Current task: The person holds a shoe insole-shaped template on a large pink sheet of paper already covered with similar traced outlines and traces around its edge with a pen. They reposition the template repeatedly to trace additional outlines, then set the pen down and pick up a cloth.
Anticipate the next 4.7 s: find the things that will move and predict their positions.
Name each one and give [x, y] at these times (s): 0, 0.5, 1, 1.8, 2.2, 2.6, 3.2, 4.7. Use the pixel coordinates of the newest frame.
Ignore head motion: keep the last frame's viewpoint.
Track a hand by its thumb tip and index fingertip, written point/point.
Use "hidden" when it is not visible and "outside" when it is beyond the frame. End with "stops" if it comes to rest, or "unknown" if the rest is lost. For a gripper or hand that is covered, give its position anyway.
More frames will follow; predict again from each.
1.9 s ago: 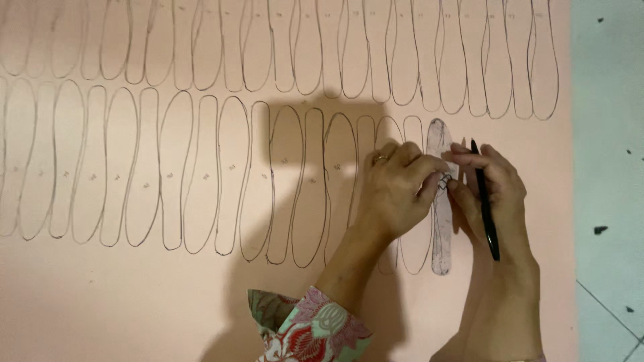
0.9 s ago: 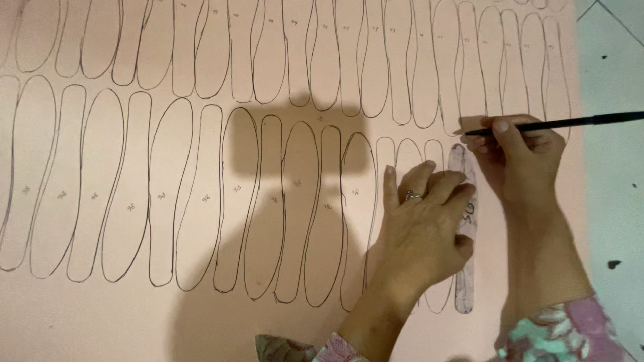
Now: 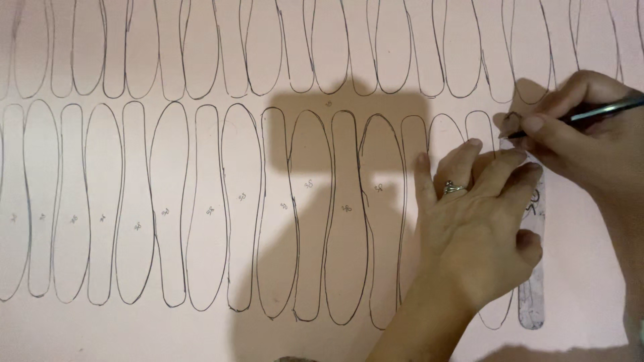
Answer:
black pen: [589, 116] [591, 118] [596, 114] [601, 105] [608, 101] [616, 107] [628, 144] outside
right hand: [531, 113]/[549, 119] [525, 119]/[543, 126] [520, 116]/[545, 128] [530, 94]/[551, 104] [541, 89]/[564, 111] [542, 100]/[572, 123] [565, 137]/[583, 153] [570, 310]/[586, 326]

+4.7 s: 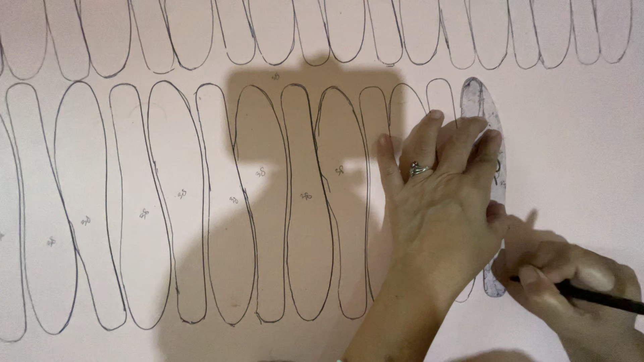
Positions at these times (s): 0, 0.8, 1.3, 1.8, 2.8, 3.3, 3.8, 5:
insole-shaped template marked 38: [498, 186] [502, 183] [503, 182] [504, 181] [504, 182] [497, 182] [485, 179] [478, 183]
black pen: [589, 296] [590, 143] [574, 74] [564, 78] [560, 91] [599, 76] [578, 101] [578, 120]
left hand: [489, 212]/[490, 144] [494, 211]/[494, 140] [501, 211]/[497, 135] [497, 210]/[494, 136] [496, 210]/[495, 136] [490, 211]/[492, 138] [478, 204]/[480, 127] [476, 201]/[441, 122]
right hand: [523, 267]/[536, 280] [541, 123]/[556, 143] [520, 58]/[540, 81] [510, 62]/[526, 72] [500, 82]/[518, 95] [533, 62]/[555, 66] [488, 73]/[522, 85] [472, 87]/[499, 103]

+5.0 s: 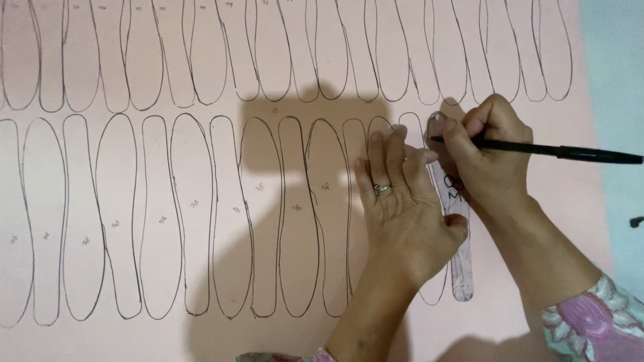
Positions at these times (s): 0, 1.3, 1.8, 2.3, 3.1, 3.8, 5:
black pen: [538, 150] [549, 163] [552, 170] [557, 226] [549, 232] [548, 226] [547, 236]
left hand: [455, 220]/[420, 150] [456, 226]/[433, 124] [455, 226]/[435, 148] [456, 223]/[439, 151] [445, 204]/[435, 149] [442, 191]/[440, 152] [445, 188]/[442, 151]
right hand: [449, 120]/[472, 134] [451, 140]/[470, 159] [454, 158]/[480, 175] [459, 185]/[482, 211] [457, 194]/[480, 203] [463, 196]/[485, 210] [471, 244]/[502, 254]

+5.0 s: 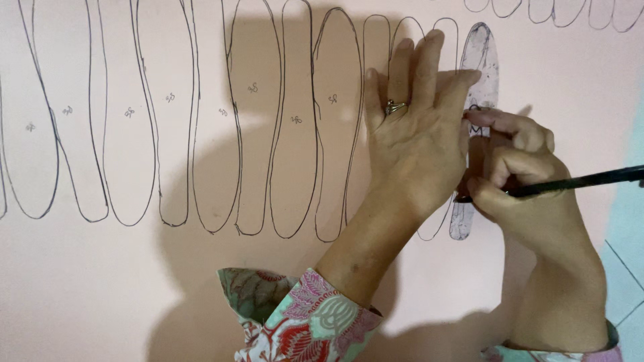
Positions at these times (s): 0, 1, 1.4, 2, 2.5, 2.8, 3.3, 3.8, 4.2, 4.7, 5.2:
insole-shaped template marked 38: [477, 131] [474, 133] [463, 131] [460, 132] [460, 132] [461, 133] [461, 132] [459, 132] [465, 134] [472, 133] [478, 134]
black pen: [558, 185] [604, 176] [524, 192] [527, 189] [518, 185] [512, 182] [522, 183] [527, 185] [542, 188] [574, 252] [561, 264]
left hand: [461, 123]/[470, 76] [450, 118]/[468, 67] [447, 141]/[455, 72] [448, 150]/[464, 71] [451, 144]/[468, 77] [452, 136]/[453, 71] [450, 135]/[467, 88] [452, 175]/[470, 88] [449, 192]/[473, 87] [462, 196]/[483, 84] [460, 196]/[483, 88]
right hand: [473, 187]/[504, 199] [520, 164]/[516, 168] [452, 189]/[468, 149] [452, 184]/[471, 136] [441, 188]/[465, 133] [439, 194]/[467, 132] [454, 185]/[470, 132] [461, 185]/[474, 131] [465, 152]/[477, 112] [504, 209]/[531, 227] [485, 206]/[500, 235]

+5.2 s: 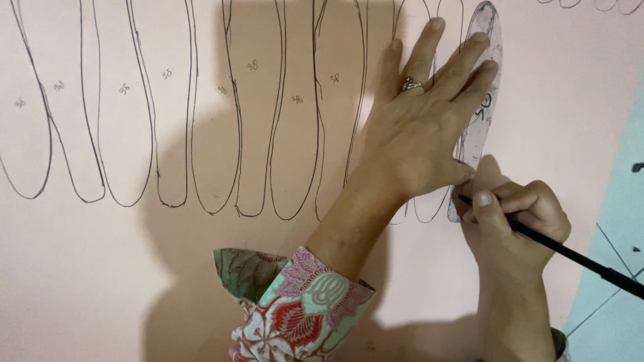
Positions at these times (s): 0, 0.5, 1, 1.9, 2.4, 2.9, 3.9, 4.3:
black pen: [555, 246] [553, 246] [552, 244] [549, 245] [550, 243] [560, 241] [569, 238] [570, 235]
right hand: [483, 191]/[497, 219] [480, 194]/[492, 225] [475, 207]/[492, 233] [472, 197]/[486, 226] [475, 210]/[497, 234] [494, 203]/[505, 230] [490, 166]/[514, 177] [501, 183]/[524, 192]

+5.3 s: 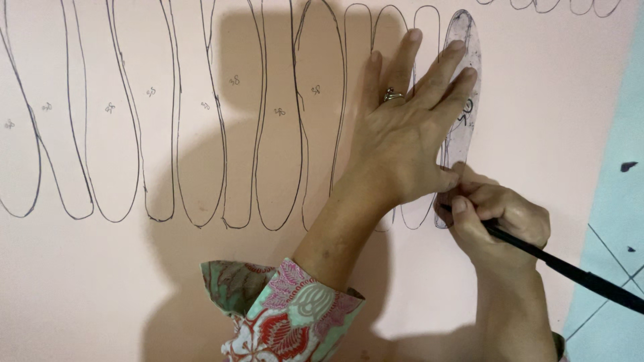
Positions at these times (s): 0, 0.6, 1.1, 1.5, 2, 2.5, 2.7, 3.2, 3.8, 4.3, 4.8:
insole-shaped template marked 38: [461, 122] [460, 123] [458, 123] [461, 120] [555, 82] [611, 89] [595, 90] [601, 100] [568, 97] [502, 170] [467, 173]
black pen: [543, 256] [556, 241] [536, 255] [481, 229] [544, 207] [576, 196] [576, 194] [568, 194] [543, 185] [532, 210] [507, 220]
left hand: [444, 182]/[468, 78] [446, 182]/[466, 76] [448, 175]/[461, 79] [457, 102]/[469, 47] [379, 26]/[384, 57] [305, 2]/[331, 52] [313, 3]/[335, 53] outside/[346, 56] [356, 13]/[363, 60] [444, 87]/[435, 77] [449, 187]/[488, 132]
right hand: [458, 193]/[476, 224] [483, 195]/[499, 206] [457, 193]/[471, 211] [438, 177]/[461, 166] [541, 152]/[554, 152] [585, 157]/[592, 156] [577, 160]/[591, 155] [570, 149]/[595, 146] [566, 152]/[564, 170] [534, 143]/[529, 161] [494, 141]/[520, 172]

